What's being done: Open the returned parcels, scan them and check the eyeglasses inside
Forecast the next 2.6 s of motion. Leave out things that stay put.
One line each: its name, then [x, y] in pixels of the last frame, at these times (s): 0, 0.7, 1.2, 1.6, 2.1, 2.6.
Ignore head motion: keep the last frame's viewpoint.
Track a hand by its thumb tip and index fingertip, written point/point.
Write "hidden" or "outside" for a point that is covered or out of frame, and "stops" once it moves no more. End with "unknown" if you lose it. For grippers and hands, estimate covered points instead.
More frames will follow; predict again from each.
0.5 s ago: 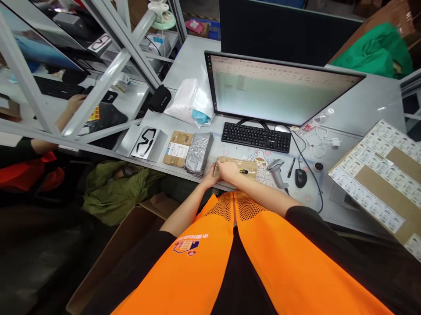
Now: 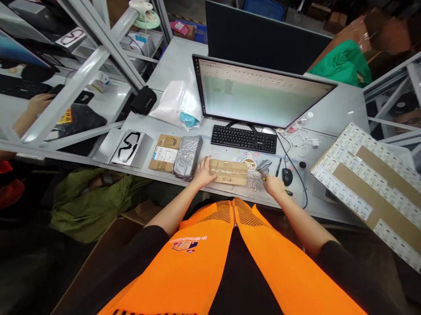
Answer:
yellow and black utility knife: [264, 178] [260, 181] [257, 184] stops
left hand: [216, 174]/[212, 156] [221, 151]/[217, 155] [221, 162]/[224, 156] [219, 157]/[220, 158] [222, 167]/[224, 162] [220, 185]/[223, 182]
right hand: [264, 181]/[262, 179] [250, 175]/[248, 170] [232, 180]/[235, 173] [231, 196]/[234, 194] [234, 183]/[232, 180] [232, 179]/[230, 176]

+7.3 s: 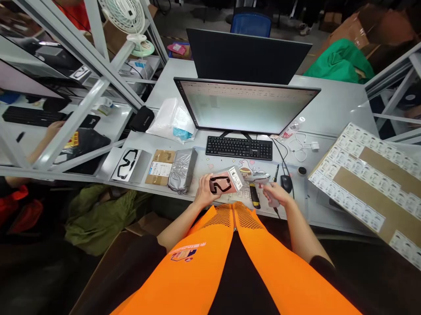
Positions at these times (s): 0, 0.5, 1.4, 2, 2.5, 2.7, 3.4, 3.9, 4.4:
white eyeglasses box: [226, 182] [211, 184] [100, 156] [96, 159] stops
gray barcode scanner: [262, 180] [260, 180] [256, 180] [258, 179] [255, 180] [255, 180] [259, 182] [258, 177] [230, 190]
gray plastic mailer bag: [182, 170] [182, 170] [182, 170] [187, 170] [206, 180] [209, 181] [226, 179] [220, 177] [219, 188]
left hand: [219, 191]/[212, 174] [205, 196]/[197, 176] [107, 159]/[81, 159] [193, 179]/[182, 164] [210, 199]/[210, 185] [203, 196]/[197, 180] [214, 195]/[211, 173] [211, 195]/[213, 180] [210, 207]/[215, 199]

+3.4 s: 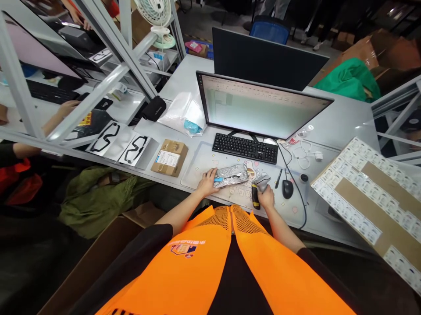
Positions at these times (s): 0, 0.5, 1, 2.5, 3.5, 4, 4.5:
yellow and black utility knife: [255, 196] [255, 196] [255, 196] [255, 196] [255, 195] [255, 183] [231, 193]
gray barcode scanner: [262, 183] [265, 176] [238, 182] [262, 170] [260, 174] stops
gray plastic mailer bag: [231, 176] [226, 173] [224, 183] [232, 185] [224, 183] [228, 182] [228, 183]
left hand: [218, 189]/[217, 168] [215, 189]/[219, 174] [213, 200]/[218, 194] [221, 192]/[229, 178] [214, 173]/[217, 173] [215, 187]/[216, 178] [215, 183]/[217, 184]
right hand: [261, 191]/[267, 185] [263, 184]/[267, 188] [245, 191]/[250, 194] [265, 176]/[273, 171] [255, 181]/[257, 178] [254, 187]/[254, 179] [229, 195]/[233, 193]

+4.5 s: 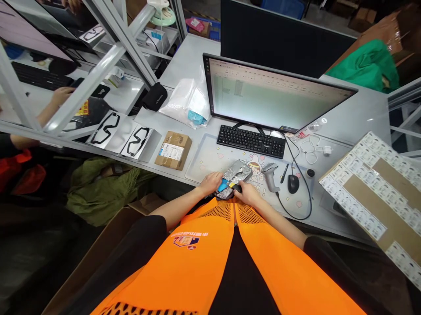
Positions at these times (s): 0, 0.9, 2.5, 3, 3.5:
yellow and black utility knife: [237, 187] [249, 188] [276, 171] [243, 188] [249, 180]
left hand: [220, 178]/[223, 179] [231, 184]/[233, 177] [233, 181]/[233, 183] [234, 180]/[234, 182] [236, 179]/[236, 182]
right hand: [236, 190]/[239, 188] [247, 191]/[249, 188] [264, 174]/[269, 174] [245, 189]/[248, 186] [249, 182]/[253, 180]

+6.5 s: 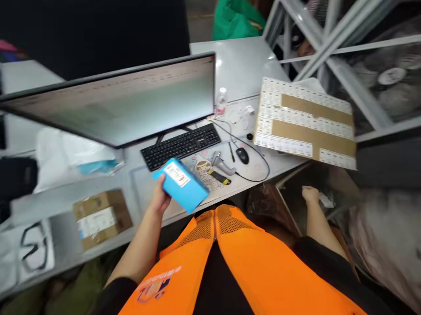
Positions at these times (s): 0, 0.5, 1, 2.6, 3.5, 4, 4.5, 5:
gray barcode scanner: [222, 163] [217, 158] [197, 168] [218, 156] hidden hidden [220, 158] [224, 157]
blue eyeglasses box: [181, 185] [186, 194] [187, 193] [27, 241] outside outside stops
cardboard parcel with white label: [102, 218] [102, 218] [102, 218] [102, 218] [102, 218] [111, 216] [175, 191] [195, 186]
left hand: [165, 172]/[171, 171] [177, 179]/[169, 181] [182, 178]/[169, 181] [46, 240]/outside [57, 245]/[25, 242] [92, 231]/[81, 234] [176, 211]/[157, 196] [191, 211]/[171, 193]

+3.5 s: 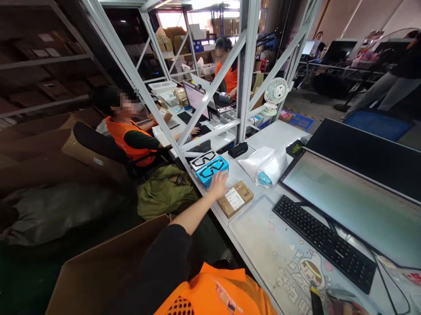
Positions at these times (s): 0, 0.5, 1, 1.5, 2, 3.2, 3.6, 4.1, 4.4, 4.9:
yellow and black utility knife: [316, 301] [316, 301] [316, 301] [316, 301] [316, 301] [316, 301] [316, 301] [314, 290] [314, 290] [309, 301]
gray barcode scanner: hidden hidden [341, 298] [354, 309] [306, 272] [333, 311] stops
blue eyeglasses box: [213, 171] [222, 173] stops
cardboard parcel with white label: [235, 199] [238, 201] [271, 242] [287, 269] [280, 266] [267, 249] [269, 249] [261, 249] [265, 236] [263, 248]
left hand: [229, 189]/[229, 176] [237, 201]/[232, 194] [263, 260]/[267, 231] [270, 282]/[277, 246] [270, 282]/[278, 247] [255, 263]/[260, 233] [254, 262]/[260, 233] [258, 246]/[260, 234] [267, 239]/[265, 222] [257, 245]/[270, 232]

